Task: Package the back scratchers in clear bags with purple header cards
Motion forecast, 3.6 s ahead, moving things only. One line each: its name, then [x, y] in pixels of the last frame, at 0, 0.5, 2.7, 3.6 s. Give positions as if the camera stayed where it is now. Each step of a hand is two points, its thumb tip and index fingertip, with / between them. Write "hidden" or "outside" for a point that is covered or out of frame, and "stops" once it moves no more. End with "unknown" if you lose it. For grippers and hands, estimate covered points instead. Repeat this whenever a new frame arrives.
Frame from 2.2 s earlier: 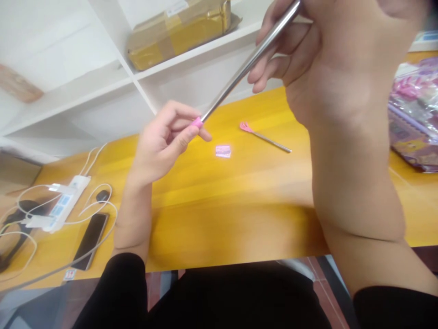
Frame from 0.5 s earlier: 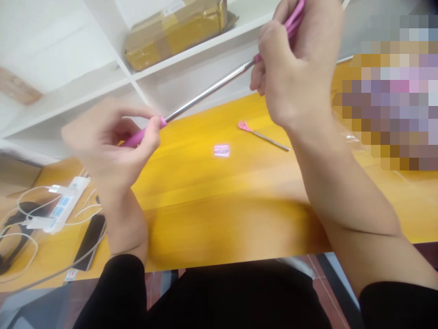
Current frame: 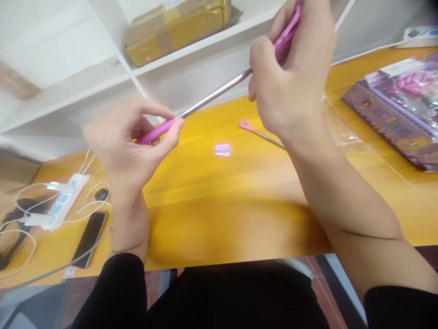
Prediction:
pink telescopic back scratcher: [216, 94] [208, 107] [215, 68] [193, 95]
right hand: [259, 56]/[286, 47] [232, 78]/[258, 76] outside/[278, 34] [227, 41]/[244, 81]

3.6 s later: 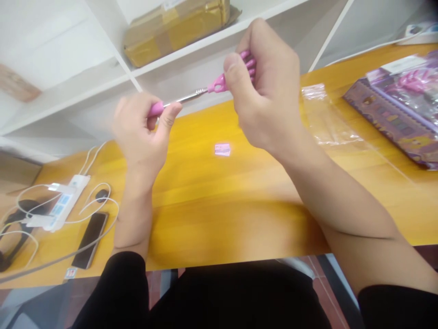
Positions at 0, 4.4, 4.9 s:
pink telescopic back scratcher: [190, 96] [210, 41] [213, 40]
left hand: [183, 106]/[158, 121] [123, 99]/[108, 116] [124, 99]/[108, 115]

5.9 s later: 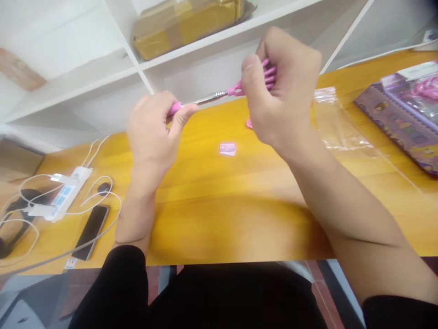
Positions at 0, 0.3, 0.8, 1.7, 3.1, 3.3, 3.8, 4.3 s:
pink telescopic back scratcher: [207, 100] [207, 99] [207, 100] [207, 101] [208, 101] [207, 101] [208, 101] [207, 114]
left hand: [200, 102]/[170, 124] [199, 101]/[173, 125] [200, 101]/[172, 125] [199, 105]/[170, 125] [200, 103]/[174, 127] [199, 104]/[173, 127] [200, 104]/[171, 127] [200, 127]/[184, 139]
right hand: [231, 48]/[261, 85] [235, 47]/[270, 83] [249, 56]/[268, 86] [243, 60]/[258, 89] [249, 60]/[261, 90] [251, 62]/[263, 91] [249, 62]/[261, 91] [234, 82]/[252, 94]

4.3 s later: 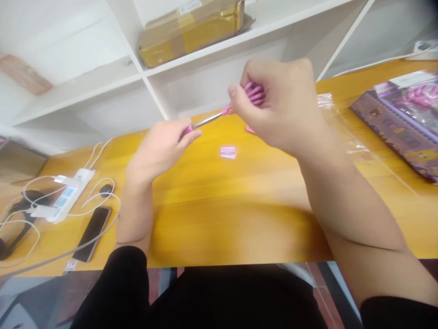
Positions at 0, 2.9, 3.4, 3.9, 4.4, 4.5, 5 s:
pink telescopic back scratcher: [209, 120] [217, 137] [218, 129] [213, 131] [219, 135] [218, 133] [290, 78]
clear plastic bag: [339, 128] hidden hidden [283, 121] [220, 141] [221, 140] [192, 116]
left hand: [202, 131]/[186, 143] [212, 154]/[209, 154] [210, 151]/[223, 139] [226, 140]/[225, 150] [239, 145]/[226, 150] [240, 146]/[226, 150] [200, 104]/[198, 113]

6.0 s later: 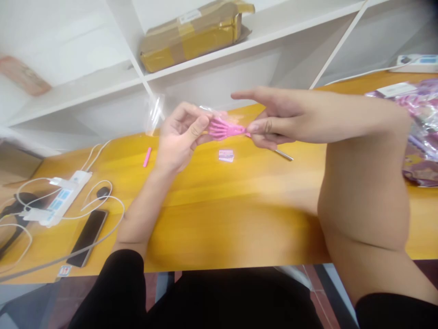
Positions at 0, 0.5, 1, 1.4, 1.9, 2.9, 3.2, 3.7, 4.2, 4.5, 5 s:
pink telescopic back scratcher: [264, 131] [246, 126] [238, 119] [236, 117] [224, 118] [179, 110] [180, 111] [169, 111] [175, 110] [191, 116] [188, 113]
clear plastic bag: [192, 117] [179, 106] [176, 99] [180, 100] [180, 103] [156, 110] [159, 109] [152, 107] [168, 106] [177, 103] [182, 107]
left hand: [212, 113]/[204, 120] [194, 99]/[196, 110] [191, 98]/[196, 113] [208, 106]/[213, 116] [189, 94]/[194, 113] [194, 99]/[194, 109] [196, 102]/[196, 111] [205, 104]/[202, 113] [194, 97]/[199, 118] [219, 116]/[218, 132] [207, 107]/[211, 128]
right hand: [244, 124]/[228, 105] [227, 127]/[220, 99] [236, 130]/[229, 103] [235, 125]/[230, 91] [227, 127]/[225, 87] [241, 118]/[229, 120] [244, 118]/[243, 123] [232, 122]/[229, 126] [233, 133]/[223, 129] [221, 133]/[221, 137] [230, 154]/[233, 143]

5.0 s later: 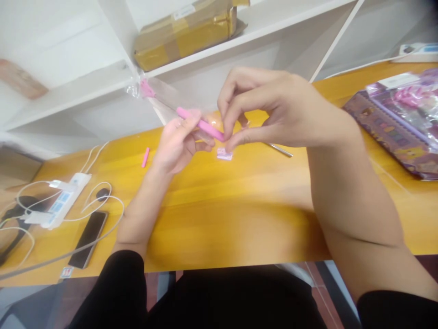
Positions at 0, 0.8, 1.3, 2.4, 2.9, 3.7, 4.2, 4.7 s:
pink telescopic back scratcher: [181, 111] [183, 112] [174, 102] [173, 99] [207, 128] [210, 154] [208, 157] [209, 158]
clear plastic bag: [174, 106] [176, 105] [166, 93] [170, 95] [198, 112] [206, 149] stops
left hand: [201, 105]/[206, 127] [208, 110]/[211, 132] [230, 153]/[214, 135] [220, 154]/[222, 156] [216, 183]/[217, 173] [208, 126]/[196, 120] [201, 118]/[191, 129] [200, 114]/[193, 132]
right hand: [224, 153]/[228, 141] [220, 152]/[225, 148] [215, 143]/[226, 137] [225, 131]/[231, 119] [213, 149]/[221, 147] [231, 160]/[229, 147] [232, 162]/[236, 153] unknown

